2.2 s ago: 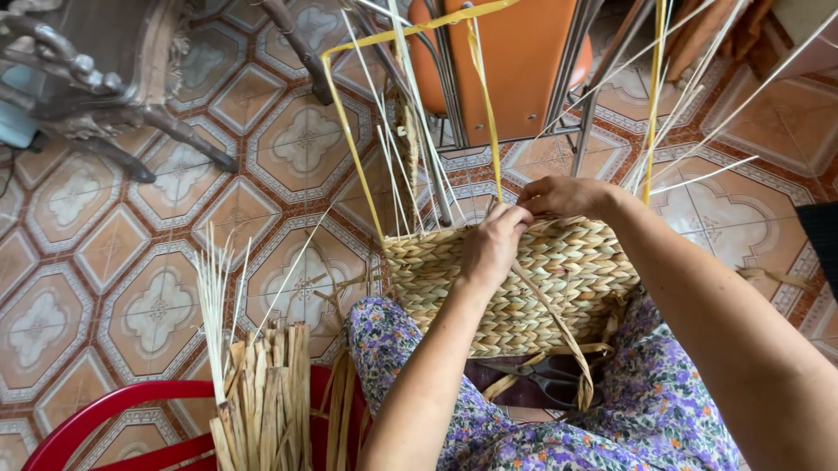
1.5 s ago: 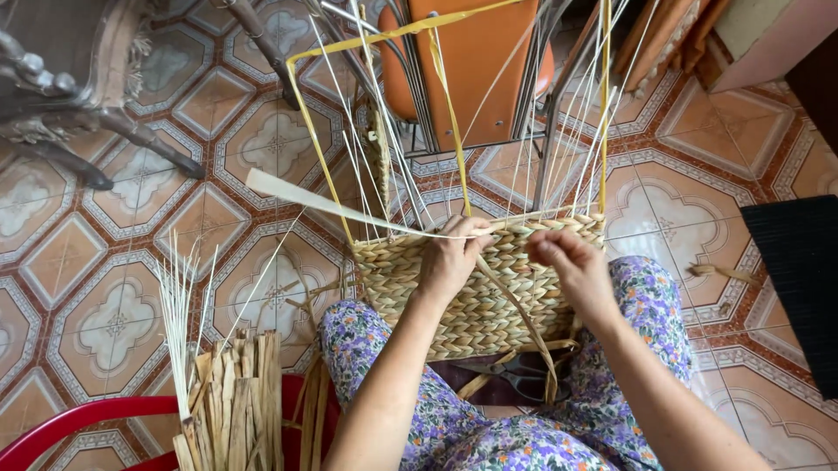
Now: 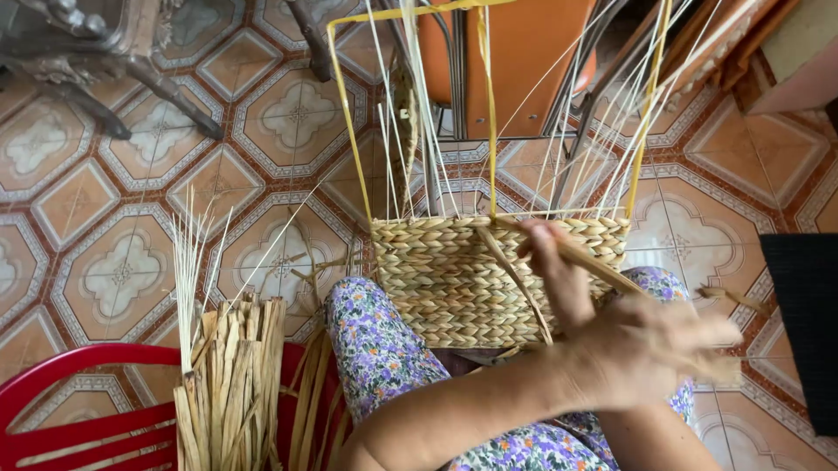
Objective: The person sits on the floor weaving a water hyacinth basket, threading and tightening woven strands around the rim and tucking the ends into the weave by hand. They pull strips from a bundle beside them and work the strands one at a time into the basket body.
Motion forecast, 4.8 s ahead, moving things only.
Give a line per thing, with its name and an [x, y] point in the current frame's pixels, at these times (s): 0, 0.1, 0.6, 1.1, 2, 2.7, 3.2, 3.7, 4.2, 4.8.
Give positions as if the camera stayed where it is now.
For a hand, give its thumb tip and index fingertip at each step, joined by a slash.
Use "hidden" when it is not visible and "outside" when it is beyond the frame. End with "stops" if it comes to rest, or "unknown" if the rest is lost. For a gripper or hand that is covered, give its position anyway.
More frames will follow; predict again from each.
dried water hyacinth strand: [519, 283] [519, 283] [580, 268] [576, 223] [593, 265] [627, 155] [608, 203] [574, 237] [574, 236] [567, 217]
dried water hyacinth strand: [615, 277] [654, 283] [635, 272] [640, 267] [634, 245] [599, 232] [558, 231] [595, 228] [588, 225] [617, 233]
left hand: [687, 339]/[706, 307] [670, 352]/[699, 316] [496, 239]/[506, 226] [496, 217]/[498, 214] [509, 212]/[511, 211] [516, 209]/[510, 216] [520, 211]/[521, 216] [533, 214]/[539, 216] [528, 212]/[522, 205] [535, 220]/[536, 215]
right hand: [557, 230]/[539, 224] [573, 238]/[552, 238] [573, 244]/[550, 258] [526, 204]/[525, 200] [589, 229]/[602, 222] [548, 217]/[542, 211] [562, 220]/[548, 222] [566, 230]/[598, 233] [562, 242]/[577, 233] [579, 219]/[586, 215]

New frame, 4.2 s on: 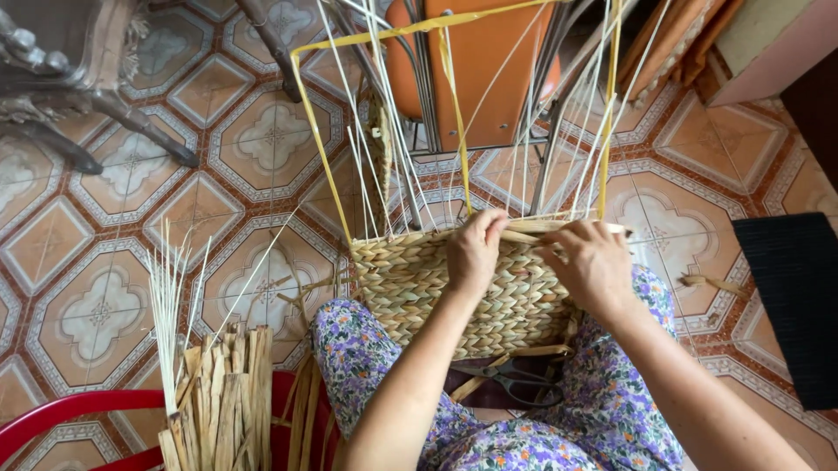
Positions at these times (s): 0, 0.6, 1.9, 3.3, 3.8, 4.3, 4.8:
dried water hyacinth strand: [550, 239] [541, 221] [554, 247] [633, 175] [574, 220] [562, 241] [588, 215]
dried water hyacinth strand: [563, 226] [591, 233] [553, 225] [552, 240] [579, 238] [561, 220] [596, 225]
left hand: [504, 218]/[498, 212] [512, 226]/[513, 221] [520, 214]/[523, 216] [519, 217]/[521, 212] [537, 220]/[540, 211] [524, 216]/[512, 212] [548, 219]/[545, 218]
right hand: [541, 245]/[554, 235] [554, 222]/[560, 217] [561, 227]/[582, 228] [566, 204]/[560, 206] [574, 226]/[583, 206] [573, 221]/[595, 216] [573, 222]/[576, 213]

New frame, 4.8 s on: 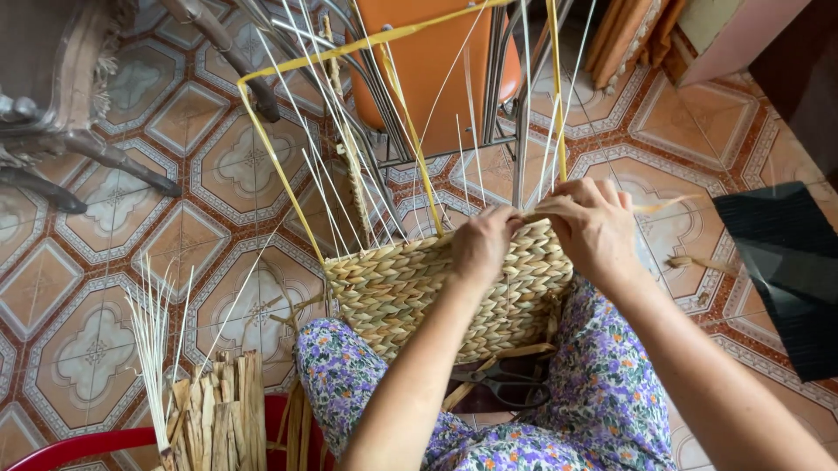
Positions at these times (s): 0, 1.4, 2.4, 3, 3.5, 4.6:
dried water hyacinth strand: [557, 209] [539, 236] [645, 196] [560, 215] [583, 250] [603, 207]
dried water hyacinth strand: [563, 220] [539, 215] [573, 235] [601, 229] [553, 212] [587, 230]
right hand: [541, 218]/[542, 210] [559, 215]/[573, 211] [548, 210]/[549, 209] [558, 215]/[564, 194] [567, 212]/[590, 212] [550, 201]/[550, 183]

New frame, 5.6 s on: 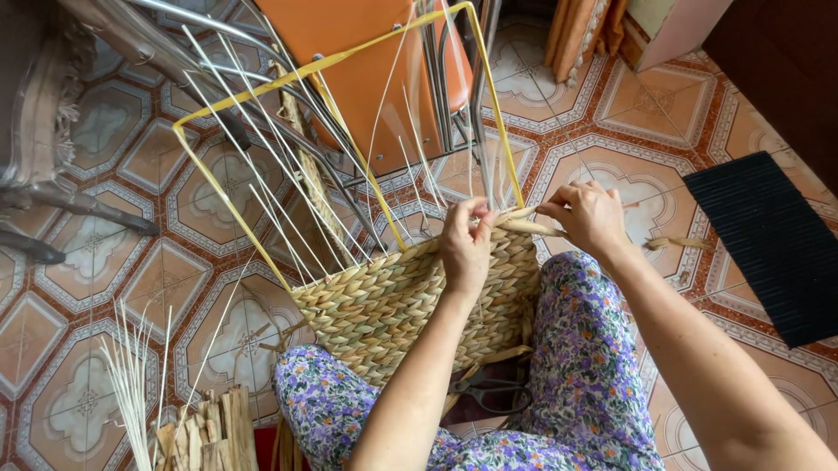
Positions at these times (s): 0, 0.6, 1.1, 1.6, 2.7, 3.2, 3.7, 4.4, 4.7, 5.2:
dried water hyacinth strand: [534, 228] [619, 216] [566, 222] [546, 246] [522, 233] [527, 236] [599, 161] [459, 230] [481, 194] [523, 201]
dried water hyacinth strand: [524, 212] [519, 231] [558, 199] [541, 220] [532, 233] [538, 250] [543, 234] [532, 221] [525, 213] [518, 216]
left hand: [494, 209]/[495, 208] [514, 215]/[509, 215] [518, 230]/[520, 229] [516, 241]/[517, 236] [507, 240]/[507, 236] [509, 231]/[500, 221] [497, 227]/[486, 206] [508, 205]/[508, 210] [509, 207]/[510, 204] [497, 202]/[499, 202]
right hand: [540, 211]/[553, 209] [602, 219]/[598, 207] [593, 199]/[591, 192] [565, 238]/[560, 226] [521, 221]/[519, 217] [516, 208]/[505, 221] [557, 179]/[554, 186] [538, 230]/[535, 223] [520, 211]/[523, 202] [519, 226]/[510, 212]

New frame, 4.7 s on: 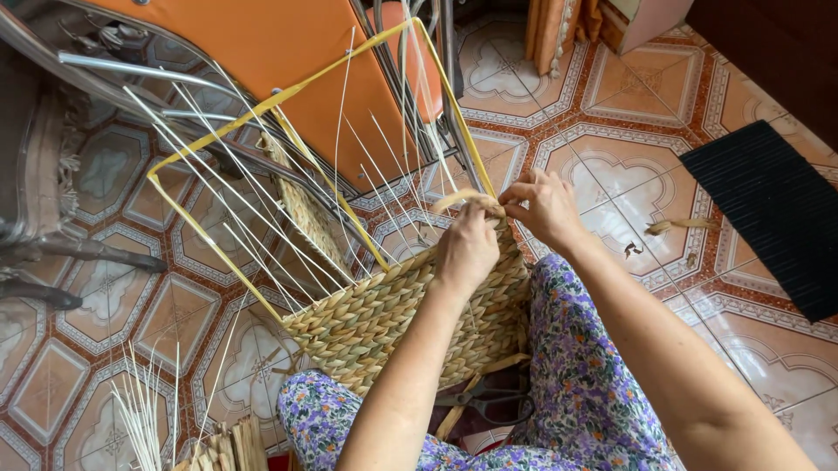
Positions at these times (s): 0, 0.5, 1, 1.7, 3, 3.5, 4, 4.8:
dried water hyacinth strand: [461, 198] [503, 202] [450, 242] [464, 170] [418, 229] [458, 310] [431, 287] [422, 288]
long flat water hyacinth strip: [474, 379] [474, 379] [474, 379] [474, 379] [474, 379] [474, 379] [474, 379] [470, 345]
left hand: [490, 208]/[491, 205] [477, 204]/[479, 205] [487, 259]/[482, 252] [501, 219]/[492, 217] [472, 237]/[460, 235] [486, 234]/[483, 232] [450, 228]/[446, 227] [469, 326]/[464, 319]
right hand: [504, 210]/[506, 201] [505, 224]/[495, 211] [505, 219]/[497, 205] [497, 204]/[494, 203] [476, 217]/[474, 209] [480, 214]/[479, 209] [482, 205]/[482, 199] [515, 319]/[512, 322]

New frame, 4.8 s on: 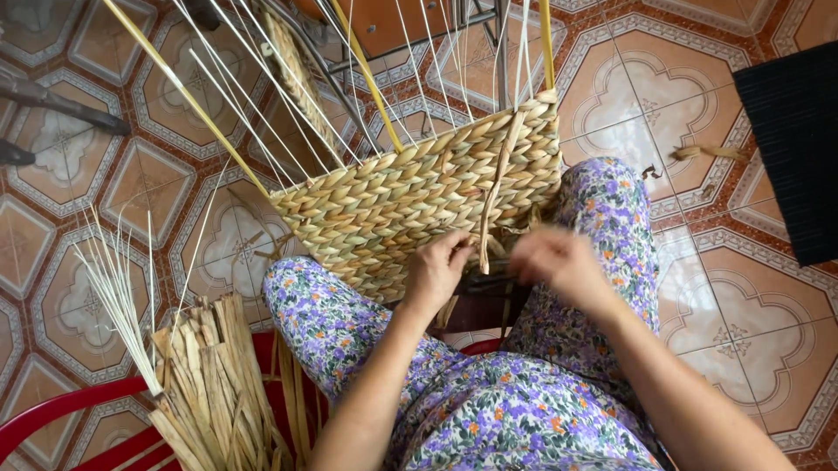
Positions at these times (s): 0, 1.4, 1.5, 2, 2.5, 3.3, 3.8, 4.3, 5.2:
long flat water hyacinth strip: [471, 268] [180, 280] [172, 297] [145, 341] [284, 194] [476, 168] [494, 220] [479, 232] [321, 196]
left hand: [473, 248]/[469, 240] [202, 271]/[204, 268] [208, 275]/[210, 270] [173, 317]/[177, 305] [283, 257]/[298, 270] [477, 196]/[464, 197] [504, 236]/[485, 235] [504, 257]/[504, 259] [475, 169]/[470, 164]
right hand: [528, 245]/[523, 248] [468, 239]/[465, 187] [465, 220]/[459, 179] [424, 183]/[418, 181] [539, 148]/[541, 148] [530, 171]/[523, 130] [518, 232]/[535, 229] [516, 254]/[518, 254] [520, 144]/[508, 139]

